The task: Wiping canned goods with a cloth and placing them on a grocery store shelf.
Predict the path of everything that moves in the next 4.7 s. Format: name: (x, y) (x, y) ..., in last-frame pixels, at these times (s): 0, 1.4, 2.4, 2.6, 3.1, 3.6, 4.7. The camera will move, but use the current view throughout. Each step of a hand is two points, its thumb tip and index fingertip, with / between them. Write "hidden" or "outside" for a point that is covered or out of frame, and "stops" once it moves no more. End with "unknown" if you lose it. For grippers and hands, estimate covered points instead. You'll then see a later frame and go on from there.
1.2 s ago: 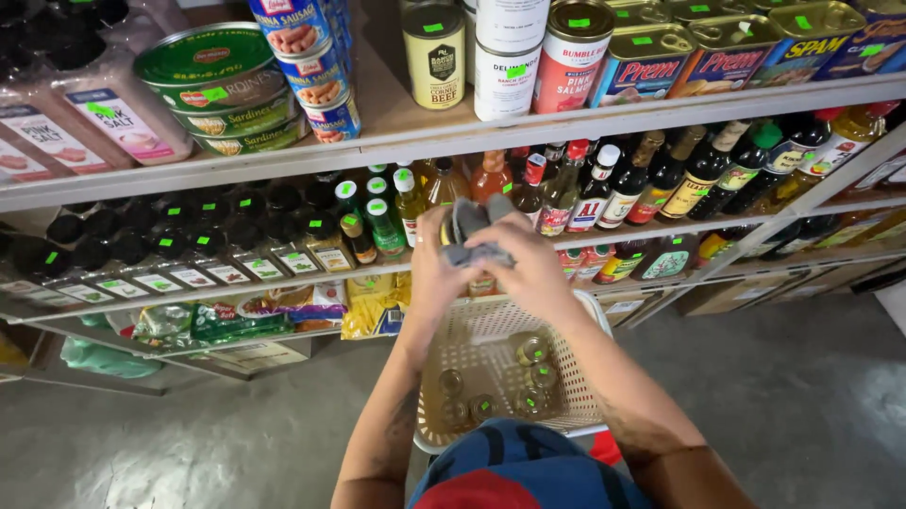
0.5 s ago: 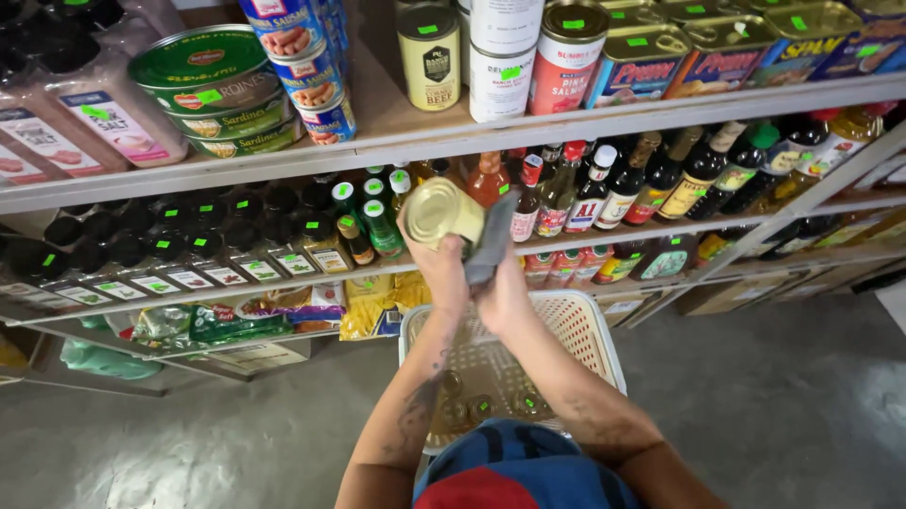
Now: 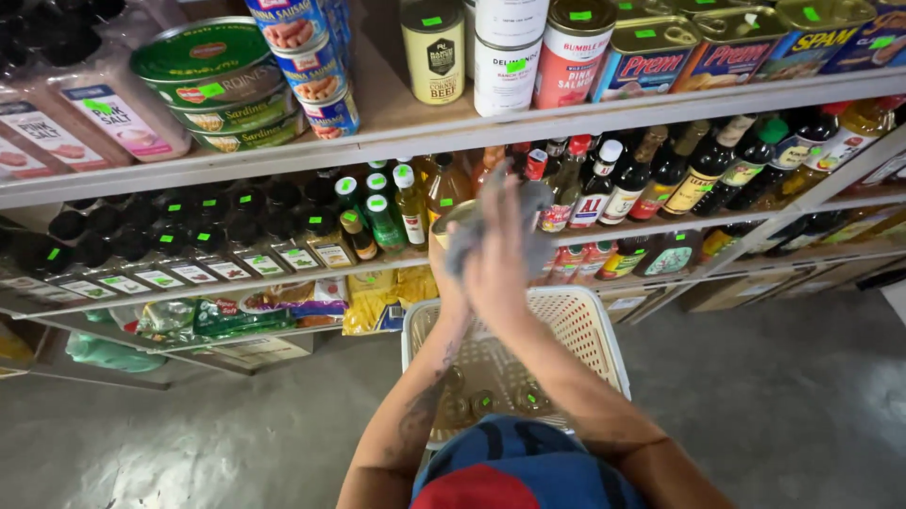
cream-labeled corned beef can: (456, 232) (448, 59) (447, 74) stops
gray cloth: (507, 233) (482, 142) (482, 152) (478, 159) stops
left hand: (466, 229)/(453, 214) (471, 108)/(415, 8) (460, 88)/(418, 68) (468, 96)/(417, 73) (467, 97)/(421, 81) (466, 96)/(421, 79) (469, 84)/(419, 61)
right hand: (476, 236)/(484, 188) (455, 115)/(488, 51) (453, 121)/(490, 74) (458, 112)/(488, 84) (466, 124)/(489, 88) (465, 123)/(487, 98) (463, 108)/(489, 100)

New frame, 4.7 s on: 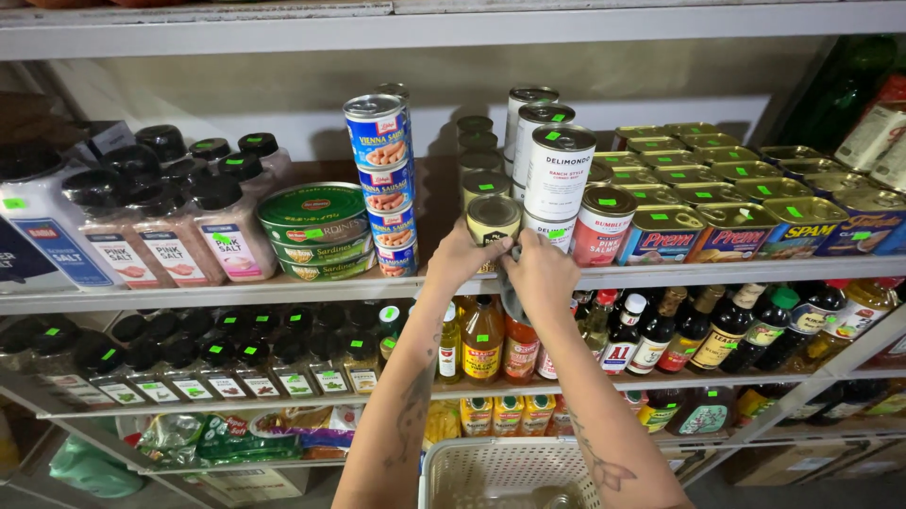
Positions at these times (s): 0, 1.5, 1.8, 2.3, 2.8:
gray cloth: (510, 294) (510, 299) (510, 300) (509, 291) (539, 395)
left hand: (514, 242)/(472, 220) (521, 236)/(490, 214) (521, 236)/(483, 205) (511, 230)/(459, 181) (554, 431)/(516, 344)
right hand: (504, 256)/(525, 251) (503, 260)/(524, 252) (501, 258)/(522, 251) (501, 250)/(522, 245) (548, 404)/(539, 358)

